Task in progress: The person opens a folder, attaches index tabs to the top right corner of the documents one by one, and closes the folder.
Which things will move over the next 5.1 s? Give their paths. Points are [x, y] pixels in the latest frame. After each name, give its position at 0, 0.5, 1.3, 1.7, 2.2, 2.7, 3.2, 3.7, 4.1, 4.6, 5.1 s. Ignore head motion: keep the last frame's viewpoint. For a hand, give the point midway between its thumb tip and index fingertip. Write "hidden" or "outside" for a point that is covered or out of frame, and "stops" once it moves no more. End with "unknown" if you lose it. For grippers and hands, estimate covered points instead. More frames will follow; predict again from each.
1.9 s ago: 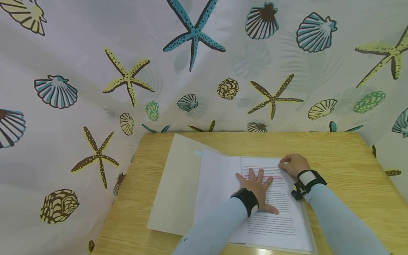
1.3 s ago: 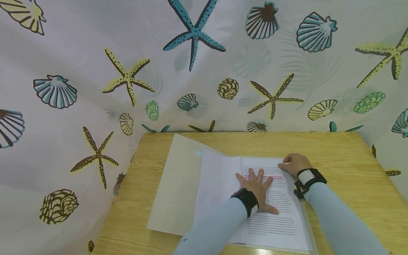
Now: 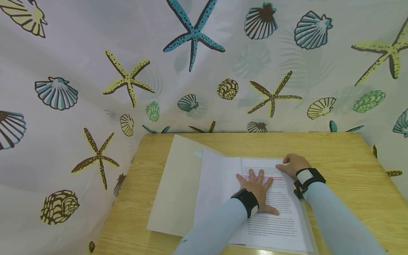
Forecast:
light blue index tab: [277, 163] [278, 163] [278, 161] [278, 163] [276, 164] [276, 164] [276, 164] [284, 166] [294, 165] stops
right hand: [278, 164] [280, 163] [279, 163] [280, 164] [280, 165] [280, 164] [280, 165] [279, 165] [287, 169] [282, 197] [282, 198]

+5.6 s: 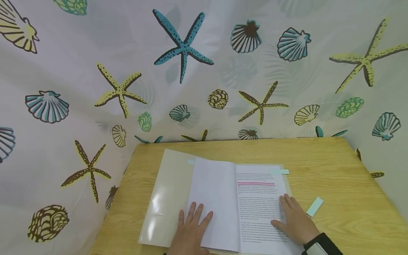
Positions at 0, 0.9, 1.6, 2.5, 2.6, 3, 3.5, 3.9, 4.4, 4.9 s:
printed page with pink highlight: [263, 205] [263, 205] [258, 205] [260, 204] [262, 205] [264, 202] [260, 204] [256, 201] [221, 195] [212, 202]
left hand: [212, 228] [213, 229] [213, 229] [214, 229] [214, 228] [215, 220] [214, 216] [211, 213] [197, 202] [193, 203]
right hand: [274, 206] [272, 205] [269, 207] [273, 201] [280, 198] [290, 193] [267, 204] [259, 209] [234, 194] [230, 199]

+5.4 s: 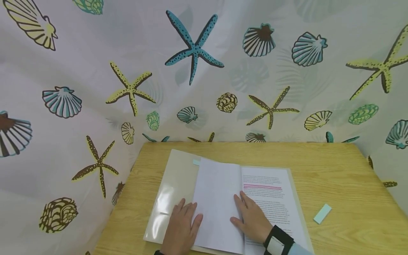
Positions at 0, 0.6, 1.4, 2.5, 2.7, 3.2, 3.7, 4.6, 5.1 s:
printed page with pink highlight: [218, 203] [217, 203] [220, 203] [223, 204] [223, 205] [227, 203] [225, 207] stops
right hand: [232, 203] [231, 203] [233, 203] [231, 204] [231, 204] [235, 200] [275, 196] [315, 209] [318, 210]

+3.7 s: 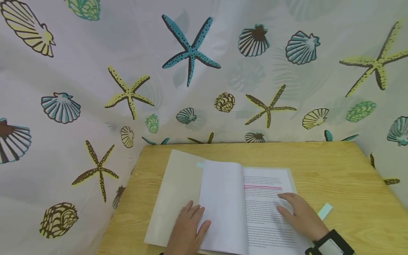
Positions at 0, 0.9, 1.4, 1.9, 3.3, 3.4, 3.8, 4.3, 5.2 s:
pad of light blue index tabs: [325, 211] [321, 217] [322, 213] [319, 212] [254, 220] [251, 219] [250, 216] [249, 216] [254, 208]
left hand: [208, 210] [215, 218] [216, 218] [216, 218] [250, 216] [249, 215] [248, 212] [250, 212] [250, 206]
right hand: [274, 196] [315, 208] [318, 209] [313, 207] [252, 208] [253, 207] [256, 204] [255, 203] [256, 200]

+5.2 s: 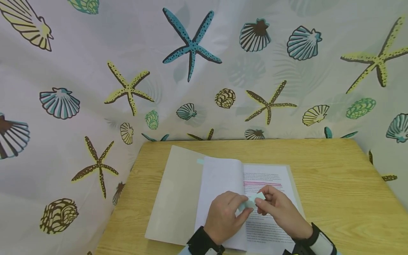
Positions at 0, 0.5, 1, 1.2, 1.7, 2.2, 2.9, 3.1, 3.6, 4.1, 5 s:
pad of light blue index tabs: [253, 201] [256, 196] [257, 198] [259, 197] [260, 193] [266, 189] [315, 193] [323, 201] [327, 207] stops
light blue index tab: hidden hidden [250, 201] [250, 201] [252, 203] [254, 206] [243, 210] [240, 210] [240, 211] [240, 211] [246, 209]
left hand: [249, 200] [251, 205] [249, 205] [248, 206] [249, 210] [248, 213] [237, 214] [235, 214] [234, 214] [233, 216] [239, 213]
right hand: [255, 194] [257, 194] [256, 196] [258, 195] [257, 190] [263, 186] [311, 184] [320, 189] [327, 197] [328, 201] [273, 204]

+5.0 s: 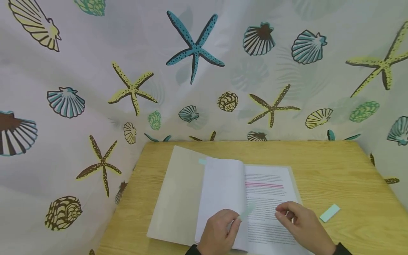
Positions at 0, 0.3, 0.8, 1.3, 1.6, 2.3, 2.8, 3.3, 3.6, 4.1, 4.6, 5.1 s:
light blue index tab: [246, 212] [247, 205] [254, 193] [249, 199] [248, 200] [253, 199] [281, 175] stops
left hand: [239, 216] [242, 210] [247, 199] [251, 197] [248, 197] [252, 196] [269, 203] [277, 198] [277, 198] [273, 203] unknown
right hand: [274, 207] [254, 203] [253, 196] [251, 202] [250, 201] [254, 195] [276, 173] stops

